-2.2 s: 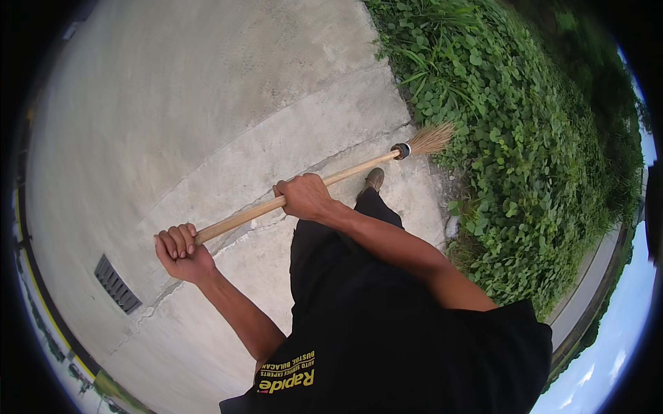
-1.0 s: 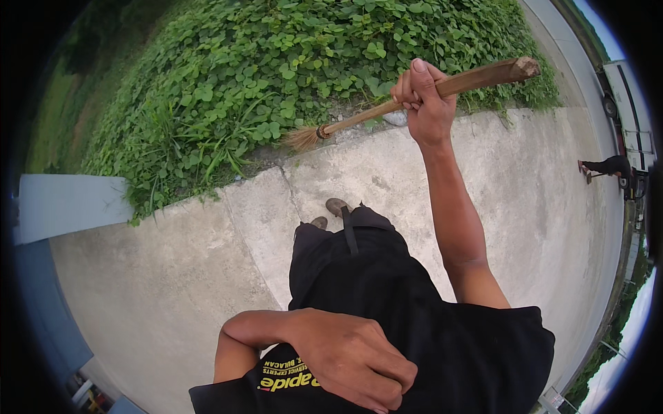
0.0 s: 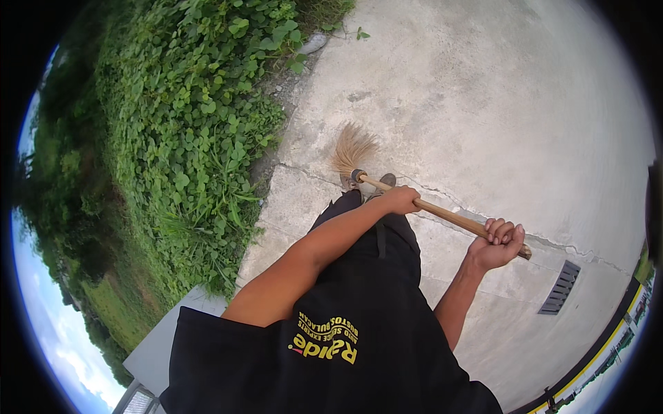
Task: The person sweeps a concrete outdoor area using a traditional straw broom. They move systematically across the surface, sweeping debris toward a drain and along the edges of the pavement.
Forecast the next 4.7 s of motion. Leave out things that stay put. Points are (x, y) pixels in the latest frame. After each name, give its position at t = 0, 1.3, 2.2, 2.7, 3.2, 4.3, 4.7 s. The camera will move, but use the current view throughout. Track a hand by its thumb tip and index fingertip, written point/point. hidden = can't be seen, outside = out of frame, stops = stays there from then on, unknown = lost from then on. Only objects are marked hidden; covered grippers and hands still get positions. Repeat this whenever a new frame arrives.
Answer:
straw broom with wooden handle: (416, 202) (282, 133) (355, 112) (523, 188) (386, 37) (457, 10) (519, 71)
left hand: (417, 210)/(411, 205) (313, 162)/(309, 157) (344, 118)/(337, 113) (501, 187)/(494, 177) (384, 80)/(381, 77) (439, 45)/(439, 45) (497, 90)/(494, 84)
right hand: (517, 227)/(503, 243) (408, 195)/(394, 204) (451, 152)/(429, 149) (572, 281)/(555, 295) (458, 124)/(449, 138) (477, 58)/(475, 76) (519, 53)/(520, 60)

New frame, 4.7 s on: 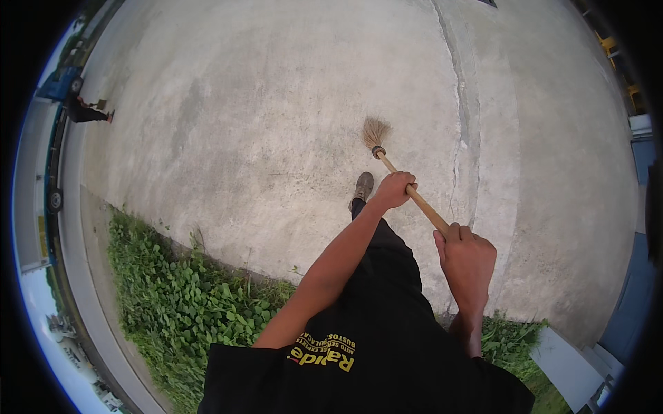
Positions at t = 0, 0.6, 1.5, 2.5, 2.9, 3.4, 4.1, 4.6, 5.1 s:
straw broom with wooden handle: (402, 181) (389, 113) (368, 92) (361, 23) (340, 20) outside outside outside outside
left hand: (413, 189)/(405, 190) (422, 138)/(413, 139) (398, 125)/(397, 124) (390, 52)/(388, 52) (357, 47)/(349, 46) outside/(405, 1) (375, 3)/(375, 4) outside outside
right hand: (438, 235)/(453, 240) (495, 146)/(504, 152) (459, 128)/(469, 135) (405, 26)/(419, 33) (346, 16)/(355, 21) outside outside outside outside

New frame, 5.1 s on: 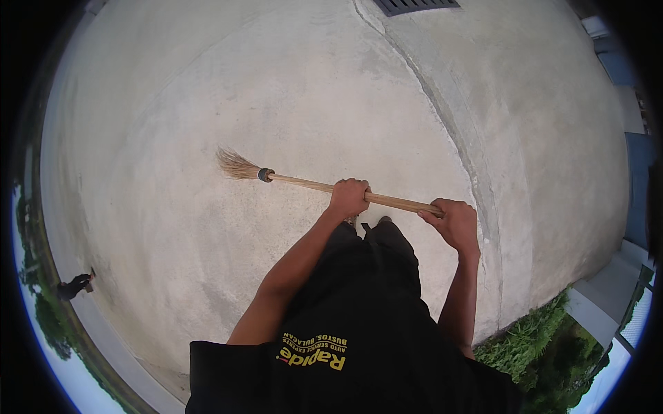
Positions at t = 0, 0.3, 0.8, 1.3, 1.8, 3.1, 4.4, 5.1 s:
straw broom with wooden handle: (324, 187) (447, 112) (287, 104) (442, 1) (323, 31) outside outside outside
left hand: (366, 196)/(366, 194) (469, 142)/(464, 141) (320, 125)/(318, 126) (460, 36)/(455, 33) (360, 58)/(358, 58) outside outside outside
right hand: (423, 216)/(437, 215) (496, 182)/(512, 196) (369, 106)/(382, 109) (481, 13)/(497, 20) (419, 37)/(430, 43) outside outside outside

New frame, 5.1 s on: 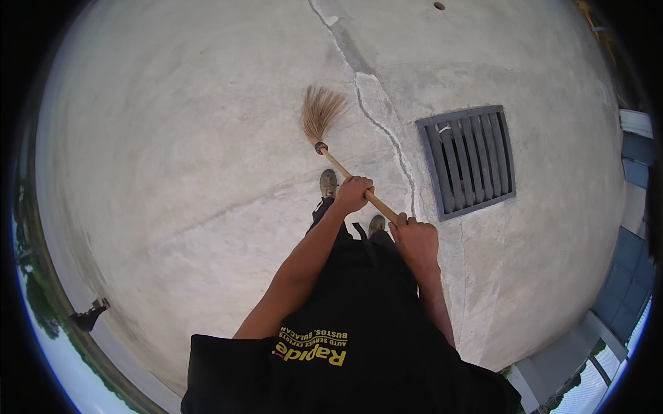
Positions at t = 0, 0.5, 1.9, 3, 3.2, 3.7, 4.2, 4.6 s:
straw broom with wooden handle: (345, 173) (407, 134) (325, 90) (434, 31) (389, 48) (349, 30) outside (334, 12)
left hand: (371, 190)/(370, 190) (444, 172)/(446, 170) (371, 118)/(371, 117) (459, 73)/(462, 72) (432, 92)/(432, 91) (381, 61)/(382, 59) (417, 26)/(415, 24) (379, 42)/(381, 40)
right hand: (391, 224)/(405, 220) (503, 222)/(516, 212) (430, 117)/(437, 112) (512, 59)/(522, 58) (494, 86)/(500, 84) (402, 45)/(416, 46) (444, 10)/(457, 6) (432, 21)/(441, 22)

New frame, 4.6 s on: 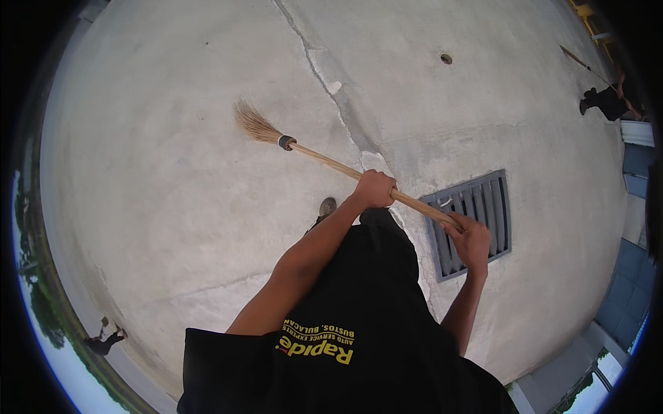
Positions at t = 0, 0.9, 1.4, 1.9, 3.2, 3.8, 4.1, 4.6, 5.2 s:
straw broom with wooden handle: (345, 170) (354, 161) (264, 219) (304, 129) (238, 89) outside (233, 60) (249, 17) (219, 49)
left hand: (391, 196)/(392, 192) (405, 172)/(402, 172) (299, 224)/(298, 221) (351, 156)/(350, 154) (270, 111)/(270, 112) (341, 20)/(339, 19) (263, 82)/(264, 81) (281, 38)/(278, 37) (263, 56)/(265, 55)
right hand: (445, 223)/(454, 217) (479, 196)/(478, 180) (315, 238)/(319, 229) (355, 217)/(368, 198) (285, 84)/(287, 80) outside (258, 52)/(264, 48) (265, 6)/outside (287, 17)/(289, 13)

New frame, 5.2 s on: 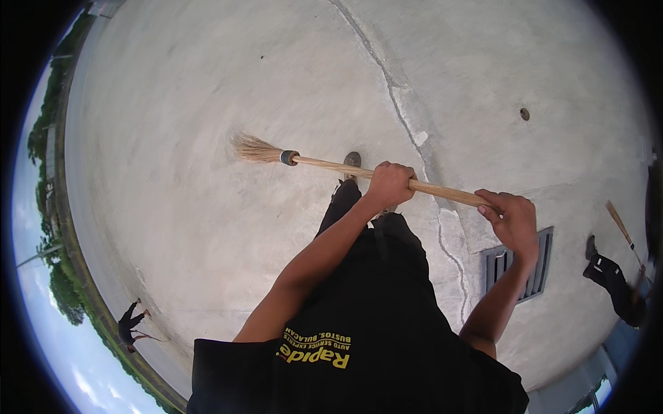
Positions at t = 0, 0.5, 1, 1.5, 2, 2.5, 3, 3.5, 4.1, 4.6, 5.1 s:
straw broom with wooden handle: (356, 172) (334, 113) (319, 72) (311, 58) outside (353, 7) outside outside outside outside outside
left hand: (407, 185)/(409, 183) (364, 134)/(362, 133) (373, 96)/(376, 93) (345, 80)/(343, 80) outside (405, 36)/(403, 37) outside outside outside outside outside
right hand: (480, 209)/(479, 194) (370, 140)/(377, 131) (413, 74)/(420, 61) (353, 56)/(363, 53) outside (451, 4)/(456, 4) outside outside outside unknown

